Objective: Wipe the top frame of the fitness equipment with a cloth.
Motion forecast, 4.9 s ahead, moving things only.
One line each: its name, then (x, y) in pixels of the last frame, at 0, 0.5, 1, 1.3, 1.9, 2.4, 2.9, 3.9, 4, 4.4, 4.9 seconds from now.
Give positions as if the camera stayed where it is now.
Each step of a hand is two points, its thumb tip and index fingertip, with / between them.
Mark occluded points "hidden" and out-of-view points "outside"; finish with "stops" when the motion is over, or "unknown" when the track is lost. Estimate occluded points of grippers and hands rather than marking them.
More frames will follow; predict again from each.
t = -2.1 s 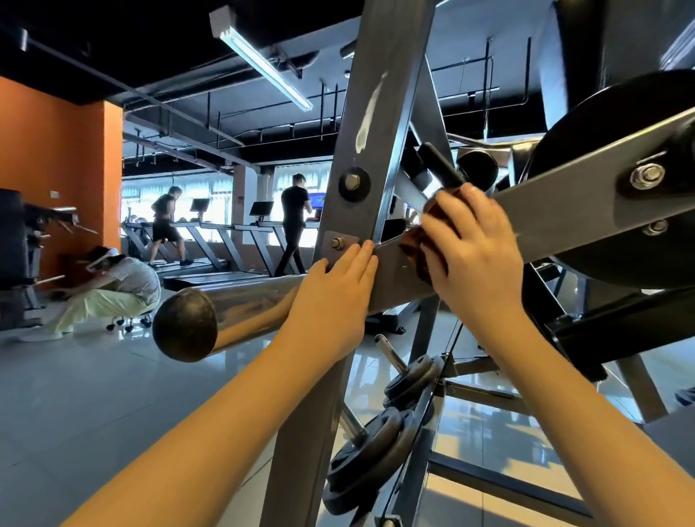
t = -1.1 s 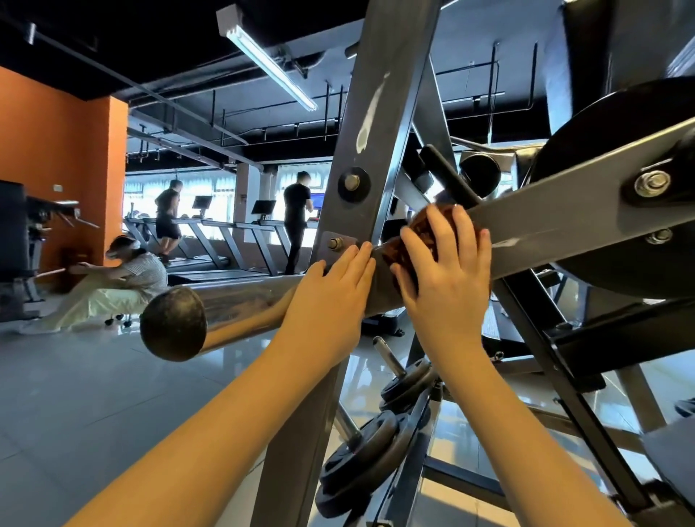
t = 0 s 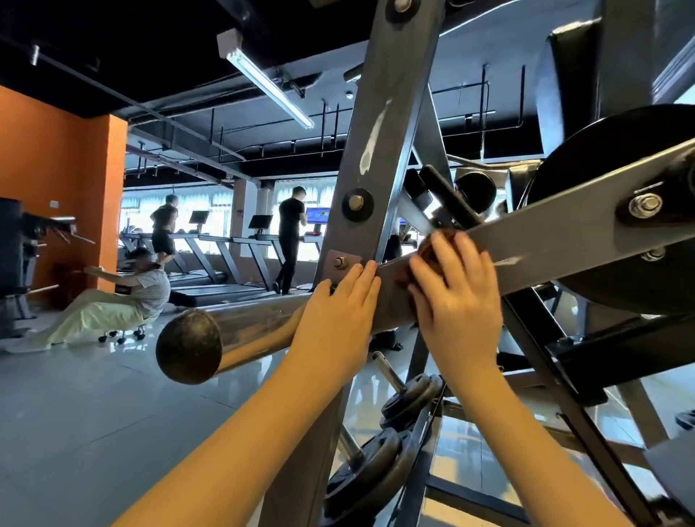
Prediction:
dark brown cloth: (430, 259) (434, 260) (427, 232) (457, 217) (444, 281) (462, 296) (433, 258) (500, 232) (505, 228) (489, 236) (489, 289)
left hand: (372, 323)/(378, 263) (392, 319)/(390, 260) (401, 314)/(392, 256) (412, 303)/(402, 252) (412, 301)/(404, 250) (414, 303)/(405, 252) (414, 299)/(405, 247) (414, 298)/(403, 249) (413, 298)/(402, 249) (432, 289)/(419, 243) (438, 291)/(428, 244)
right hand: (423, 275)/(423, 255) (429, 272)/(430, 252) (425, 246)/(423, 227) (454, 234)/(451, 213) (451, 294)/(441, 268) (470, 285)/(466, 246) (445, 265)/(442, 237) (507, 240)/(505, 216) (509, 236)/(514, 207) (492, 244)/(497, 216) (489, 291)/(483, 265)

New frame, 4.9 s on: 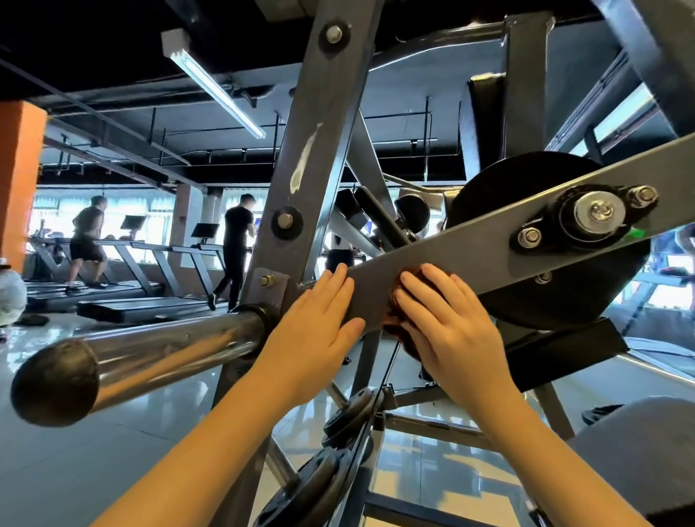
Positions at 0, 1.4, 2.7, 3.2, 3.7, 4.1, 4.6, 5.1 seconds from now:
dark brown cloth: (406, 310) (533, 298) outside outside outside outside outside outside
left hand: (359, 312)/(352, 265) (426, 307)/(411, 258) (692, 225)/(650, 174) (685, 230)/(646, 175) (685, 208)/(671, 147) outside/(666, 153) stops
right hand: (405, 312)/(401, 286) (547, 283)/(541, 251) outside outside outside outside outside outside

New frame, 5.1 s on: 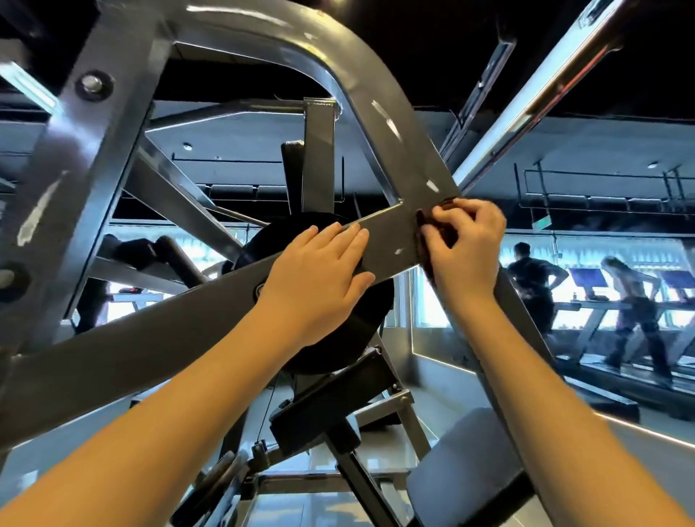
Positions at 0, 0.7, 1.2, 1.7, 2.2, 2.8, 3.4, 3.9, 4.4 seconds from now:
dark brown cloth: (438, 231) (405, 254) (417, 256) (415, 242) (463, 316) (468, 281) (501, 349) (496, 284) (495, 326)
left hand: (372, 271)/(369, 221) (378, 268)/(370, 221) (376, 269)/(371, 220) (377, 273)/(373, 227) (407, 283)/(401, 232) (432, 290)/(427, 239) (456, 304)/(449, 257) (454, 311)/(450, 259) (450, 310)/(440, 269)
right hand: (423, 226)/(432, 219) (390, 242)/(399, 234) (402, 247)/(410, 239) (399, 234)/(408, 224) (457, 311)/(460, 292) (466, 275)/(464, 265) (493, 342)/(490, 328) (488, 268)/(488, 265) (485, 314)/(489, 299)

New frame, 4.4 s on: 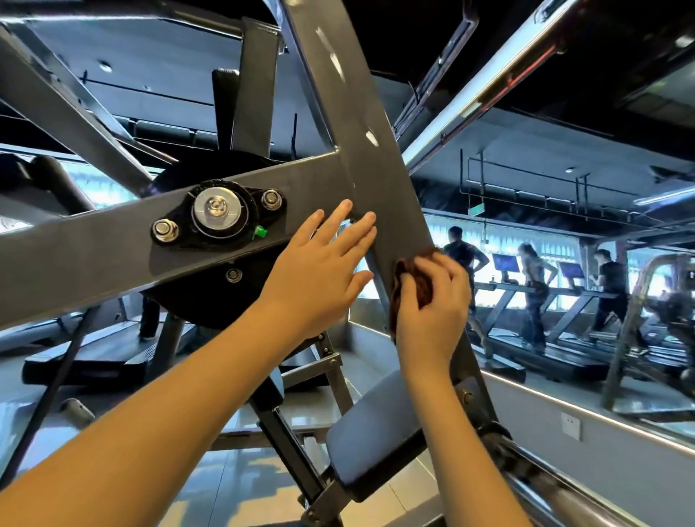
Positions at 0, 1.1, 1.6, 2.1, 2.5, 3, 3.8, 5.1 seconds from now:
dark brown cloth: (415, 287) (424, 326) (456, 386) (533, 484) (545, 477) (588, 513) (547, 477) outside
left hand: (373, 267)/(369, 227) (388, 326)/(388, 282) (418, 359)/(416, 303) (513, 463)/(539, 437) (523, 444)/(545, 431) (567, 460)/(587, 461) (536, 439)/(552, 440) (589, 513)/(602, 475)
right hand: (407, 275)/(413, 261) (417, 339)/(432, 313) (451, 411)/(460, 381) (500, 498)/(524, 423) (647, 507)/(611, 436) outside/(675, 453) outside/(692, 436) outside/(690, 438)

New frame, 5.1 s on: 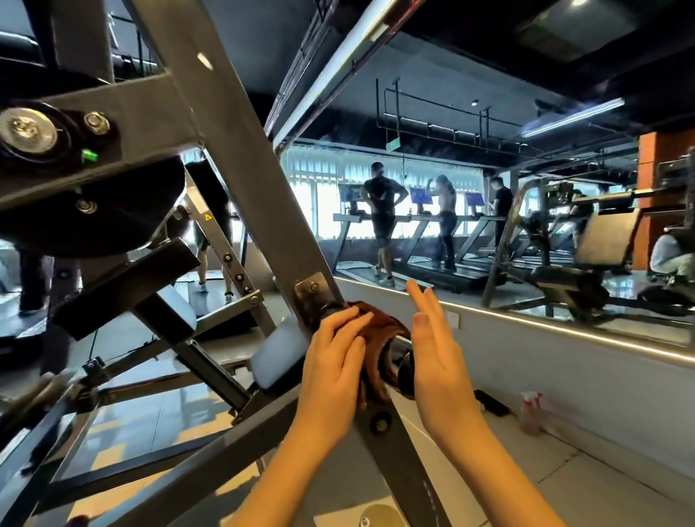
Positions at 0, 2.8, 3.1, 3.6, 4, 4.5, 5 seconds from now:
dark brown cloth: (377, 341) (416, 345) (339, 312) (391, 355) (411, 360) (388, 349) (377, 355)
left hand: (359, 332)/(371, 310) (433, 299)/(426, 309) (425, 308)/(403, 329) (410, 307)/(429, 317) (434, 301)/(414, 299) (411, 308)/(434, 318) (429, 316)/(428, 316)
right hand: (414, 312)/(407, 275) (370, 300)/(357, 319) (344, 305)/(333, 306) (372, 320)/(365, 325) (385, 334)/(393, 328) (362, 318)/(365, 314) (353, 328)/(343, 315)

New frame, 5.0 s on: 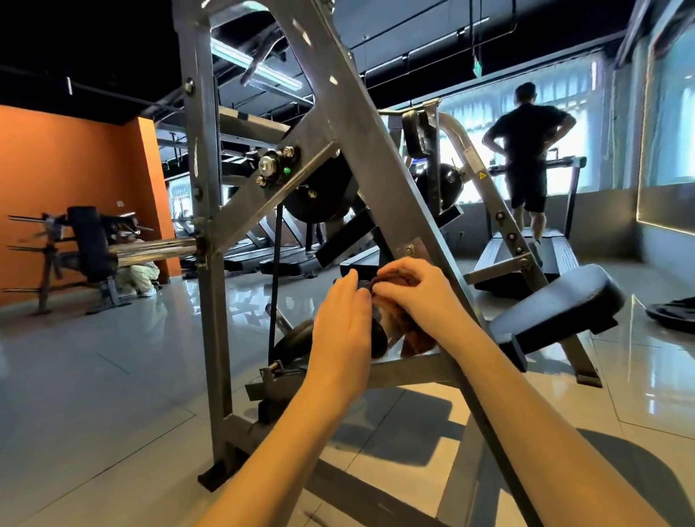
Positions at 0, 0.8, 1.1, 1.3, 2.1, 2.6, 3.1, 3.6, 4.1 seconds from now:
dark brown cloth: (406, 321) (394, 309) (400, 299) (400, 306) (392, 309) (397, 315) (464, 454) (548, 510) (541, 479)
left hand: (370, 285)/(381, 287) (369, 292)/(381, 293) (373, 295)/(382, 291) (372, 294)/(383, 286) (376, 311)/(357, 268) (383, 337)/(355, 284) (420, 461)/(399, 393) (511, 493)/(503, 440) (520, 470)/(519, 433)
right hand: (374, 287)/(373, 275) (387, 288)/(380, 275) (394, 274)/(392, 271) (390, 278)/(388, 274) (386, 283)/(385, 275) (399, 295)/(399, 283) (447, 409)/(451, 390) (545, 473)/(563, 462) (527, 481)/(561, 455)

